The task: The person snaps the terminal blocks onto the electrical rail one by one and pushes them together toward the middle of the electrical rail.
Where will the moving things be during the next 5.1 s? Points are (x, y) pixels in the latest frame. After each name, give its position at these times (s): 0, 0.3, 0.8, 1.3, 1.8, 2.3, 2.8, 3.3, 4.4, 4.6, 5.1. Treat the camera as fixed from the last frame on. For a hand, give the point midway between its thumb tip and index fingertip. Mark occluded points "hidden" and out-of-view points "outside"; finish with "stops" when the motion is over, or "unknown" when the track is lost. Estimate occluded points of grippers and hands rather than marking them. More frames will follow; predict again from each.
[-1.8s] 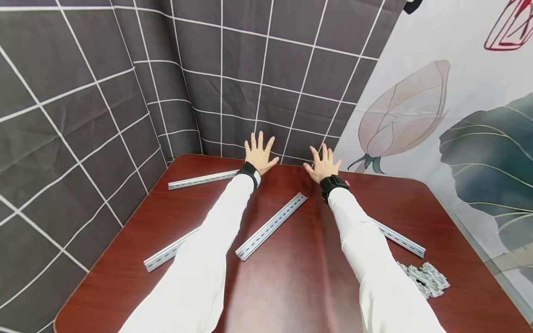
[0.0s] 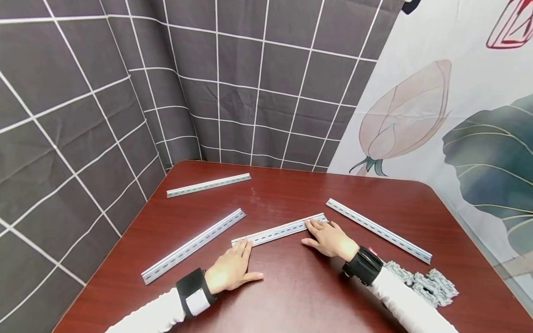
slotted metal DIN rail: (279, 231) (285, 232) (292, 248) (293, 248) stops
gray terminal block: hidden (378, 261) (378, 261) (375, 261) (349, 221) (291, 207) (270, 221) (246, 241) hidden hidden hidden
right hand: (308, 233) (315, 240) (324, 263) (378, 263) (354, 221) (295, 209) (275, 223) (254, 248) (248, 249) (247, 247) (251, 245)

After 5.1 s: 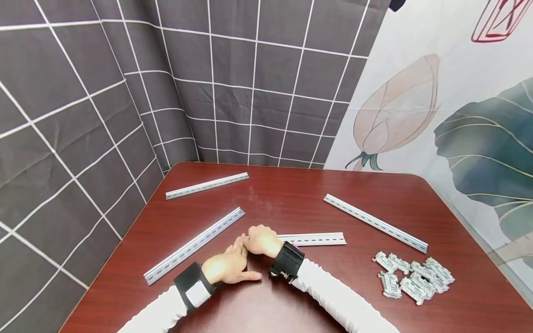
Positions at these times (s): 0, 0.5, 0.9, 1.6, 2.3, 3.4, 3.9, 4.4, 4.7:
slotted metal DIN rail: (294, 240) (294, 228) stops
gray terminal block: (385, 262) (383, 259) (382, 256) (368, 241) (288, 222) hidden (275, 224) stops
gray terminal block: hidden hidden hidden hidden (377, 242) (377, 242) (372, 242) (367, 241) (365, 241)
left hand: (257, 261) (258, 254) (260, 252) (264, 247) stops

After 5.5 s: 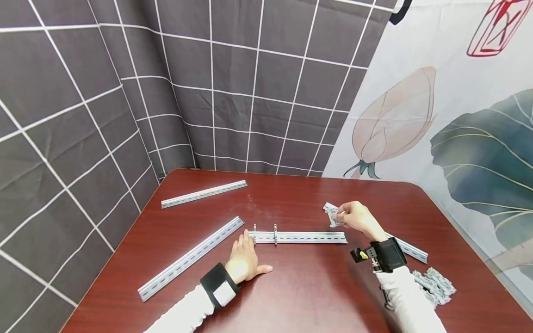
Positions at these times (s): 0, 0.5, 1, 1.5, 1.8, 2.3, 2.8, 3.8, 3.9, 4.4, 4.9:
gray terminal block: (333, 216) (331, 207) (330, 211) (331, 230) (330, 230) (329, 232) (330, 232) (305, 232) (304, 232) (299, 232) hidden
right hand: (339, 218) (336, 209) (337, 214) (340, 230) (339, 233) (338, 237) (338, 237) (315, 237) (313, 237) (307, 237) (281, 233)

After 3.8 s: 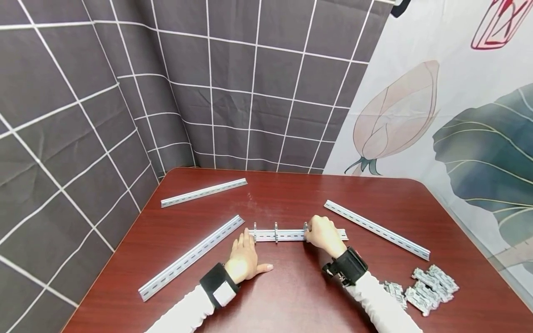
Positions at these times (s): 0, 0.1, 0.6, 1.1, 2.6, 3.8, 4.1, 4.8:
gray terminal block: (277, 232) (277, 232) (277, 232) (275, 230) hidden (296, 231) stops
right hand: (316, 236) (314, 235) (308, 236) (281, 232) (300, 231) (256, 231) (265, 232) (288, 234)

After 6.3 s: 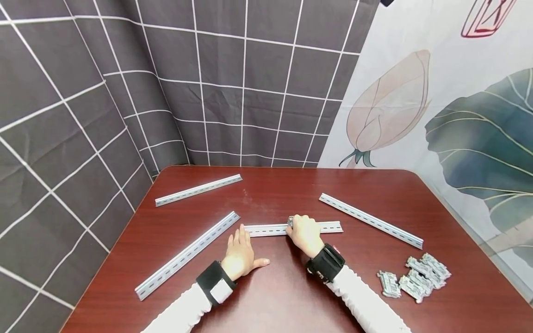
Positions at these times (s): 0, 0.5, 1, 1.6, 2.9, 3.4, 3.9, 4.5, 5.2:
slotted metal DIN rail: (292, 228) (294, 228) (298, 227) (293, 212) (272, 191) (287, 185) (288, 177) (287, 174) (287, 173)
gray terminal block: (290, 223) (290, 225) (295, 224) (291, 209) (270, 189) (287, 183) (287, 175) (286, 171) (286, 170)
gray terminal block: (291, 226) (291, 226) (297, 224) (292, 209) (271, 189) (289, 183) (288, 174) (288, 171) (288, 170)
gray terminal block: (295, 226) (295, 226) (300, 224) (295, 210) (274, 189) (291, 182) (290, 174) (290, 171) (289, 170)
right hand: (296, 231) (321, 231) (332, 242) (324, 233) (303, 199) (317, 190) (314, 179) (316, 176) unknown

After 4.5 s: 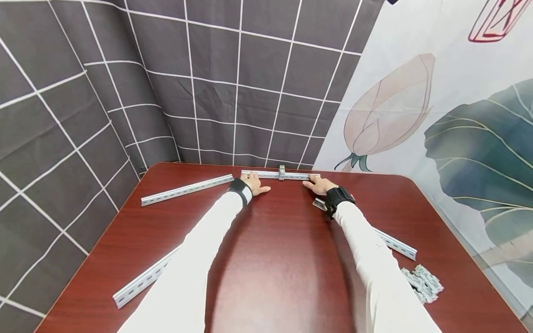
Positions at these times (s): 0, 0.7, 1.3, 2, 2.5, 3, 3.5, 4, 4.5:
slotted metal DIN rail: (364, 227) (364, 226) (335, 215) (301, 218) (293, 229) stops
gray terminal block: hidden hidden hidden hidden hidden hidden (374, 276) (331, 236) (290, 214)
left hand: (266, 182) (330, 213) (304, 222) (272, 233) (262, 245) stops

